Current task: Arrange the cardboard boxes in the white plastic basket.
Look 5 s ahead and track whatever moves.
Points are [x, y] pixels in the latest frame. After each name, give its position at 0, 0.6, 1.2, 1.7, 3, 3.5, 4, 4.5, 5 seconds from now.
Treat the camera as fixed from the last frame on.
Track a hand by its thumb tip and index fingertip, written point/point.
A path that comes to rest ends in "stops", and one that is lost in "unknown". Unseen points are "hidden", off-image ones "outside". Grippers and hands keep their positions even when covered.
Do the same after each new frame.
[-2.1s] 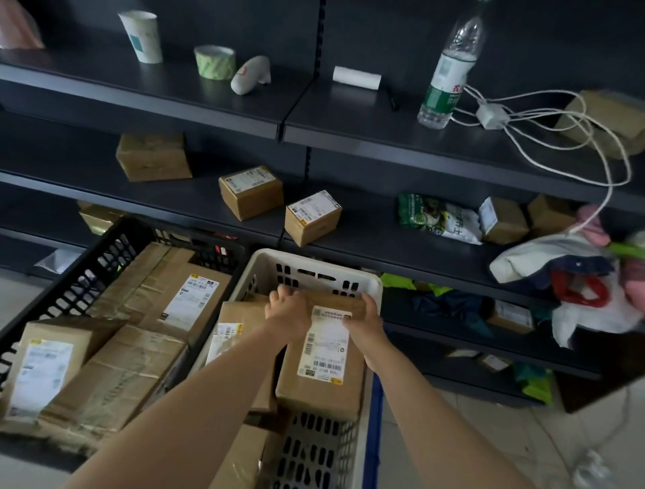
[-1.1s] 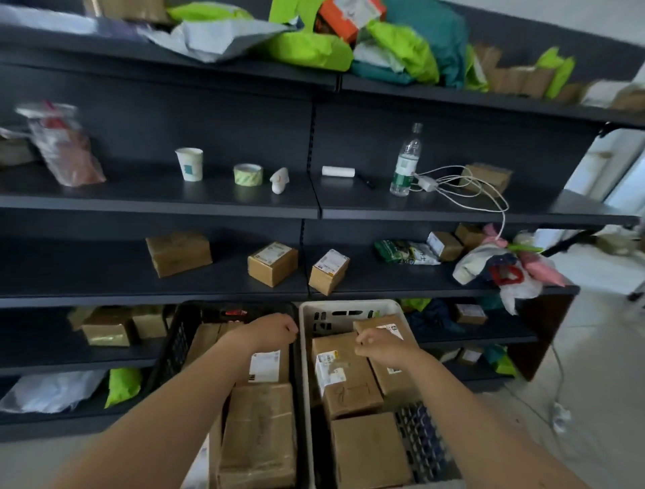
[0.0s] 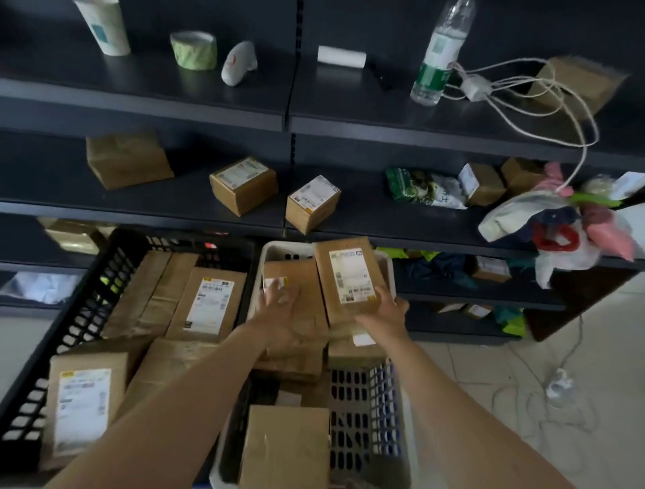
cardboard box with large white shipping label: [350, 280] [351, 280] [347, 279] [347, 279] [347, 279] [347, 279] [347, 279] [348, 276] [353, 365]
cardboard box with torn label and handwriting: [294, 305] [290, 294] [290, 286] stops
plain brown cardboard box: [286, 447] [286, 447] [326, 431] [362, 438] [351, 411] [352, 408] [350, 430] stops
dark cardboard box with small white label: [297, 393] [297, 393] [297, 393] [297, 393] [297, 393] [295, 408] [293, 407] [298, 427] [298, 427]
left hand: [306, 341]/[293, 284] [284, 337]/[256, 288] [297, 373]/[297, 399] [336, 409]/[342, 406] [320, 431]/[323, 425] [299, 412]/[293, 392] [285, 385]/[281, 359] [315, 314]/[316, 299] [308, 321]/[323, 339]
right hand: [352, 314]/[373, 284] [362, 328]/[398, 304] [350, 381]/[349, 403] [374, 407]/[375, 399] [342, 453]/[350, 427] [317, 408]/[312, 413] [316, 382]/[316, 358] [361, 334]/[381, 316] [402, 351]/[389, 369]

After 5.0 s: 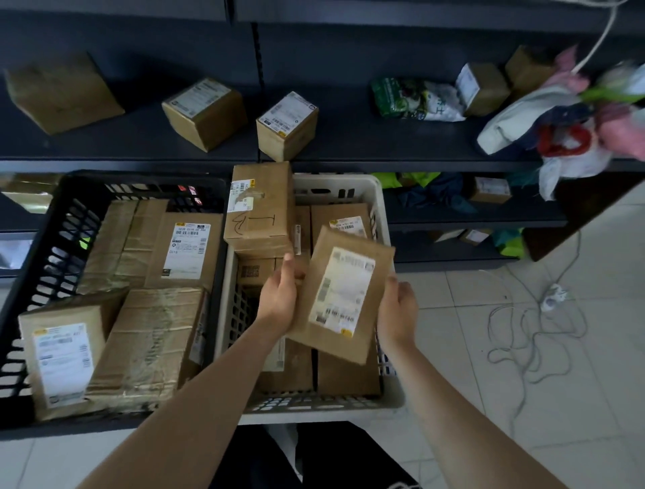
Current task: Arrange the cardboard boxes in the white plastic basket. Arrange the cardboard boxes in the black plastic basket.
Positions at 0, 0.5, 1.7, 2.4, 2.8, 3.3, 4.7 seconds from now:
cardboard box with large white shipping label: [342, 293] [336, 339] [353, 336] stops
cardboard box with torn label and handwriting: [260, 207] [260, 207] [263, 210] [271, 340] [275, 348] stops
worn, creased taped cardboard box: [149, 343] [149, 343] [149, 343] [149, 343] [149, 343] [151, 348] outside
cardboard box with white and yellow label: [66, 358] [66, 358] [66, 358] [66, 358] [66, 358] [66, 358] [83, 353]
left hand: [287, 253]/[307, 270] [312, 291]/[300, 292] [226, 229]/[224, 225] [254, 308]/[247, 311] [257, 342]/[259, 321] [103, 357]/[100, 349] [48, 308]/[47, 291]
right hand: [393, 274]/[379, 294] [362, 285]/[362, 295] [288, 236]/[289, 226] [293, 305]/[294, 311] [287, 336]/[296, 298] [191, 338]/[195, 322] [65, 306]/[110, 315]

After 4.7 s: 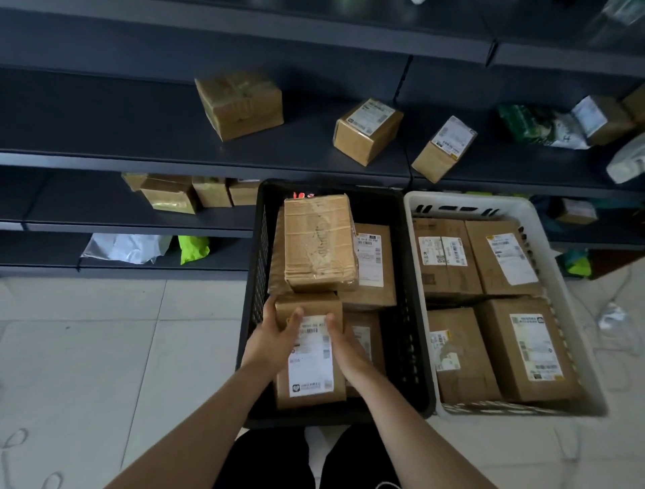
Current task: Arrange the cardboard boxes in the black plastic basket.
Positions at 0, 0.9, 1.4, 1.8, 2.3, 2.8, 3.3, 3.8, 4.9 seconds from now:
cardboard box with white and yellow label: [309, 351] [351, 352] [372, 326] [395, 300] [399, 270] [382, 250] stops
left hand: [301, 310]/[276, 292] [331, 314]/[328, 320] [345, 291]/[339, 295] [363, 292]/[361, 283] [387, 269]/[368, 248] [350, 280]/[348, 262] [293, 337]/[272, 304] [283, 337]/[260, 327] [289, 356]/[263, 333]
right hand: [325, 309]/[322, 317] [374, 312]/[372, 331] [406, 294]/[395, 318] [423, 277]/[424, 280] [420, 257]/[420, 256] [407, 261]/[418, 247] [322, 337]/[323, 325] [325, 328]/[324, 331] [317, 354]/[330, 330]

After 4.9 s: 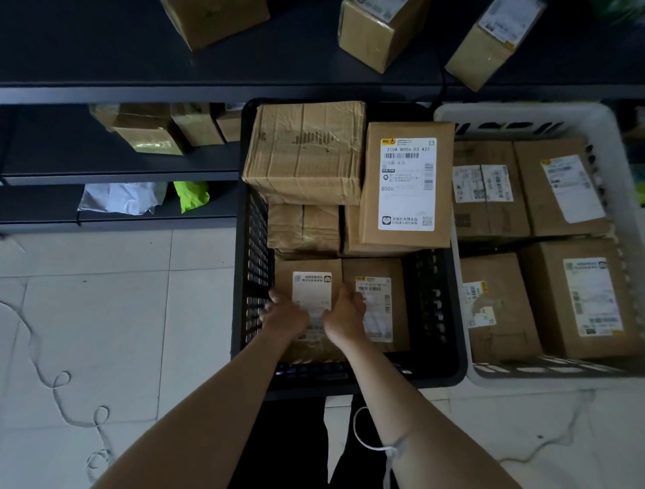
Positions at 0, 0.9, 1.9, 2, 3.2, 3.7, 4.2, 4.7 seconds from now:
worn, creased taped cardboard box: [305, 152] [287, 141] [301, 140] [303, 139] [304, 204] [315, 307] [322, 329] [313, 315]
cardboard box with white and yellow label: [406, 186] [406, 186] [406, 186] [406, 186] [406, 186] [406, 186] [406, 186] [406, 267]
left hand: [297, 314]/[267, 289] [284, 198]/[266, 183] [324, 149]/[293, 185] [330, 148]/[309, 187] [270, 211]/[298, 222] [295, 298]/[260, 262] [322, 276]/[314, 248] [386, 211]/[383, 226]
right hand: [328, 310]/[342, 283] [326, 207]/[340, 167] [360, 166]/[370, 146] [363, 175]/[368, 152] [366, 134]/[347, 167] [328, 281]/[341, 259] [435, 273]/[451, 255] [462, 245]/[438, 254]

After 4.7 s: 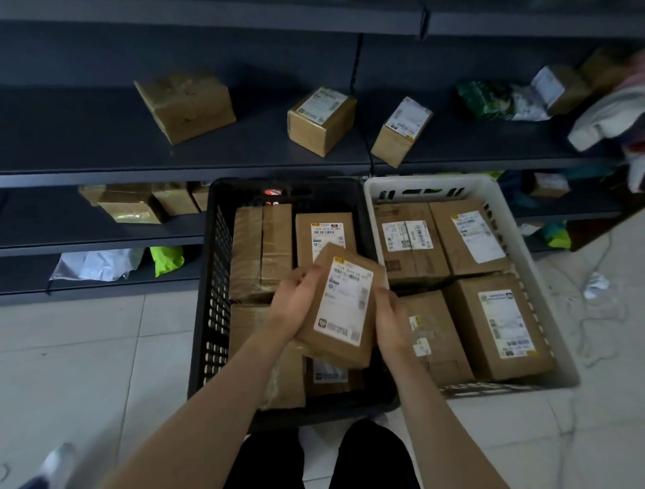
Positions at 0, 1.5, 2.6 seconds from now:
cardboard box with white and yellow label: [343, 305] [332, 332] [331, 328]
left hand: [316, 258]/[320, 271] [321, 344]/[313, 320] [261, 307]/[247, 282]
right hand: [381, 282]/[365, 291] [335, 333]/[366, 311] [314, 298]/[325, 269]

